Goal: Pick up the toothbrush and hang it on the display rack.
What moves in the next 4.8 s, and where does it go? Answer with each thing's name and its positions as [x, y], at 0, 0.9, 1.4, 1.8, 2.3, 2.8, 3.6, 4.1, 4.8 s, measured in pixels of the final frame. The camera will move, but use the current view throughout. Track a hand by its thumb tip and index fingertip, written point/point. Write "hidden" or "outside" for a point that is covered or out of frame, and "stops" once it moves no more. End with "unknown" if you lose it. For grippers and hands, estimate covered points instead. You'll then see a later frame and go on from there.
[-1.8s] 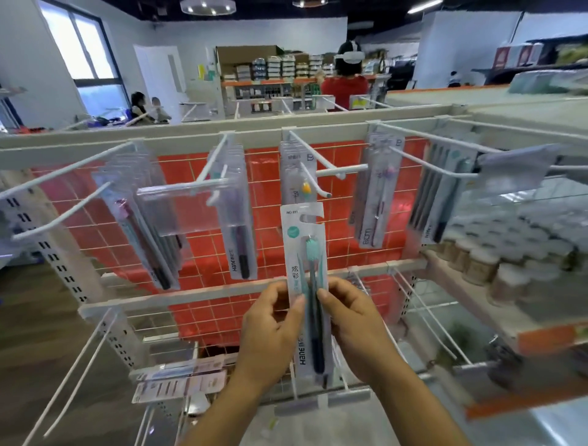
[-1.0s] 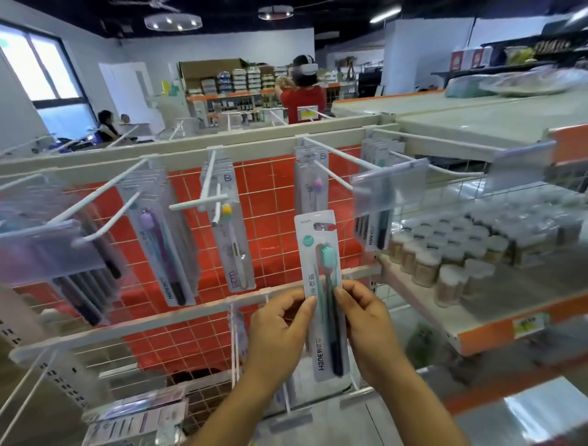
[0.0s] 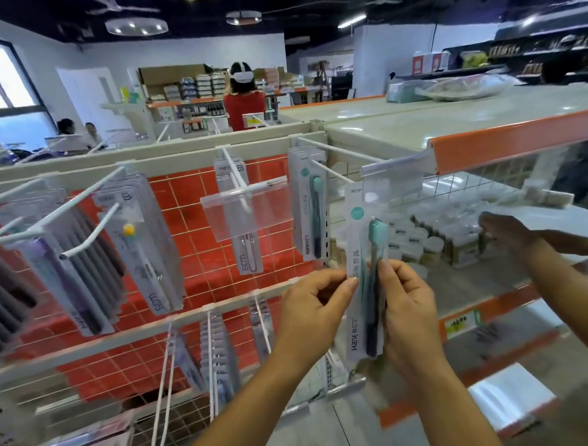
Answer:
teal toothbrush pack: [367, 274] [365, 251] [340, 233] [318, 210] [307, 223] stops
blue toothbrush pack: [87, 432] [87, 432] [87, 432] [87, 432] [87, 432] [87, 432] [87, 432] [87, 432] [73, 443]
left hand: [353, 278]/[359, 276] [330, 275]/[341, 272] [313, 274]/[321, 271] [286, 276]/[290, 278] [233, 309]/[241, 307] [95, 416]/[100, 412] outside outside outside
right hand: [380, 262]/[361, 265] [378, 242]/[361, 252] [349, 222]/[337, 233] [322, 199]/[318, 210] [309, 254]/[306, 261] [145, 366]/[139, 373] outside outside/[103, 444] outside/[98, 435]

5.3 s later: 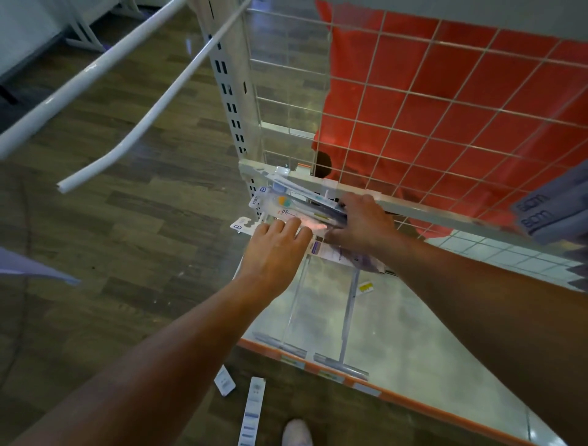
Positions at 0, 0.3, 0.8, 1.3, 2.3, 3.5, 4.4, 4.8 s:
blue toothbrush pack: [308, 195] [307, 200] [339, 173] [423, 155] hidden hidden hidden hidden
yellow-bristled toothbrush pack: [308, 244] [307, 254] [308, 261] [332, 275] hidden hidden hidden hidden
left hand: [303, 250]/[311, 222] [300, 260]/[311, 233] [300, 264]/[313, 232] [303, 302]/[304, 281] unknown
right hand: [321, 230]/[336, 202] [324, 233]/[335, 203] [365, 192]/[357, 196] [468, 208]/[448, 203] unknown

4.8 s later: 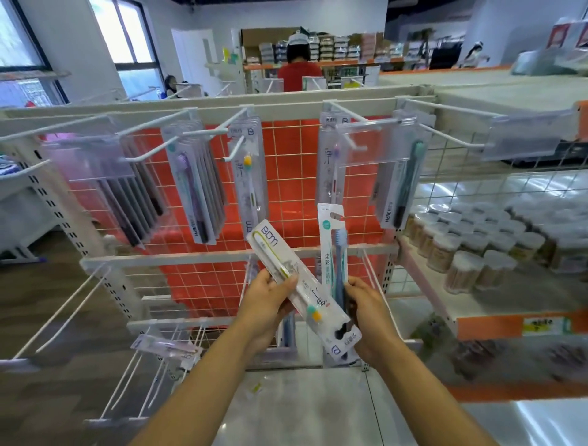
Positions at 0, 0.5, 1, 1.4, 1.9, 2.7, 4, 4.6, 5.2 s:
blue toothbrush pack: [335, 276] [319, 274] [309, 265] [294, 262] [285, 264] [292, 267] [272, 331] [278, 378] [281, 378]
yellow-bristled toothbrush pack: [304, 290] [307, 303] [283, 273] [263, 256] [251, 229] [256, 199] [261, 181] stops
left hand: [297, 278]/[295, 266] [301, 285]/[286, 241] [262, 270]/[262, 282] [246, 261]/[251, 255] [228, 235]/[230, 229] [241, 200]/[244, 199] [265, 339]/[271, 333] [273, 380]/[272, 385] [275, 388]/[276, 387]
right hand: [342, 284]/[329, 284] [316, 277]/[299, 281] [312, 258]/[297, 259] [305, 260]/[291, 260] [295, 260]/[281, 263] [300, 265]/[288, 267] [286, 338]/[275, 334] [285, 371]/[285, 380] [286, 389]/[284, 388]

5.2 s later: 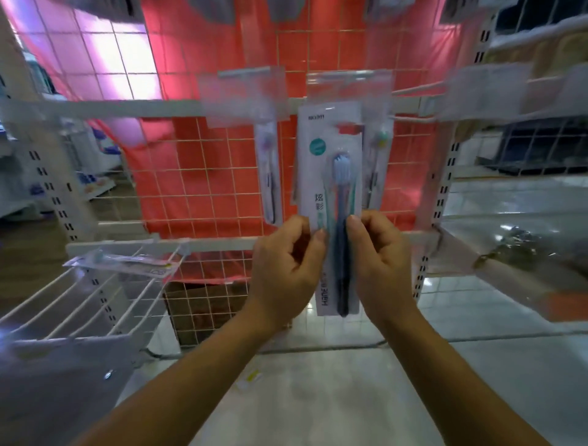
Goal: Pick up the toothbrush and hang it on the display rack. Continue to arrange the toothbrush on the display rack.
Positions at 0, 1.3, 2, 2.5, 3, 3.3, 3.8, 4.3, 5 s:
blue toothbrush pack: [334, 210] [347, 205] [327, 204] [319, 185] stops
yellow-bristled toothbrush pack: [122, 264] [122, 264] [122, 264] [135, 264] [135, 256] [183, 242] [268, 272] [275, 271] [236, 255]
left hand: [323, 228]/[318, 245] [338, 225]/[346, 220] [306, 212]/[312, 214] [145, 257]/[169, 233] [144, 260]/[160, 254] [181, 270]/[195, 243] [270, 286]/[281, 267] [282, 303]/[285, 287] [219, 270]/[210, 258]
right hand: [350, 215]/[339, 235] [361, 207]/[345, 214] [342, 199]/[327, 208] [331, 188]/[321, 199] [341, 225]/[333, 234] [355, 239]/[351, 242] [323, 259]/[309, 258] [289, 270]/[274, 264] [247, 267]/[238, 264]

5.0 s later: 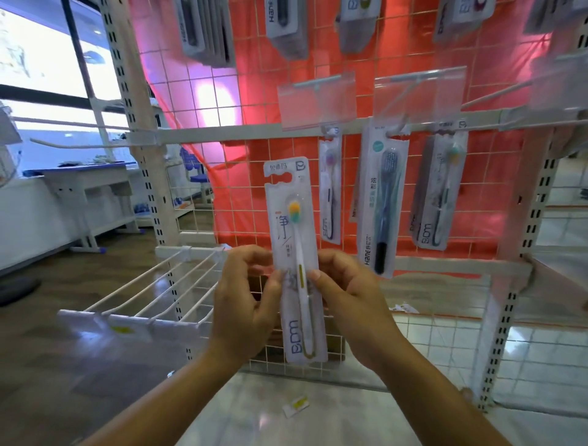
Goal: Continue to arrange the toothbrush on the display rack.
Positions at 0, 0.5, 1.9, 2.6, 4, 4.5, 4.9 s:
yellow-bristled toothbrush pack: [296, 260] [228, 167] outside outside [384, 26] stops
left hand: [281, 264]/[273, 254] [203, 155]/[221, 164] outside outside outside outside [98, 60]/[117, 74]
right hand: [306, 267]/[298, 261] [234, 172]/[216, 153] outside outside outside outside [150, 108]/[149, 119]

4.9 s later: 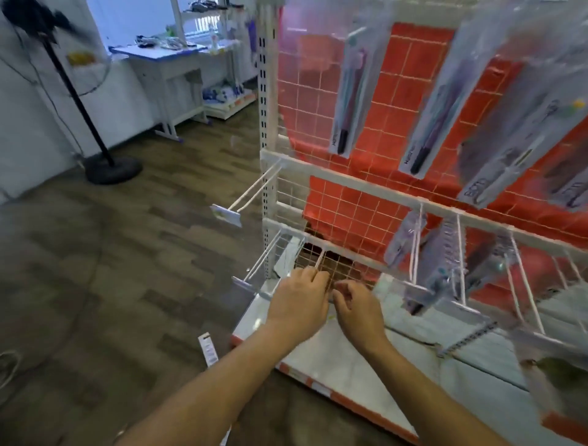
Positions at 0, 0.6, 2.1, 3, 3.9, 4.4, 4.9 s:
red-trimmed toothbrush pack: [210, 351] [210, 351] [216, 361] [232, 384] [286, 382] [322, 348] [301, 299]
navy-trimmed toothbrush pack: [225, 437] hidden [238, 405] [250, 396] [313, 391] [344, 366] [322, 307]
left hand: [326, 289]/[327, 280] [253, 384]/[249, 370] [220, 372]/[211, 361] [243, 395]/[234, 382] [282, 369]/[291, 354] [303, 351]/[303, 354] [287, 319]/[291, 323]
right hand: [335, 289]/[331, 286] [262, 369]/[263, 368] [235, 390]/[244, 377] [244, 375]/[250, 368] [302, 379]/[295, 351] [317, 356]/[301, 334] [361, 324]/[365, 308]

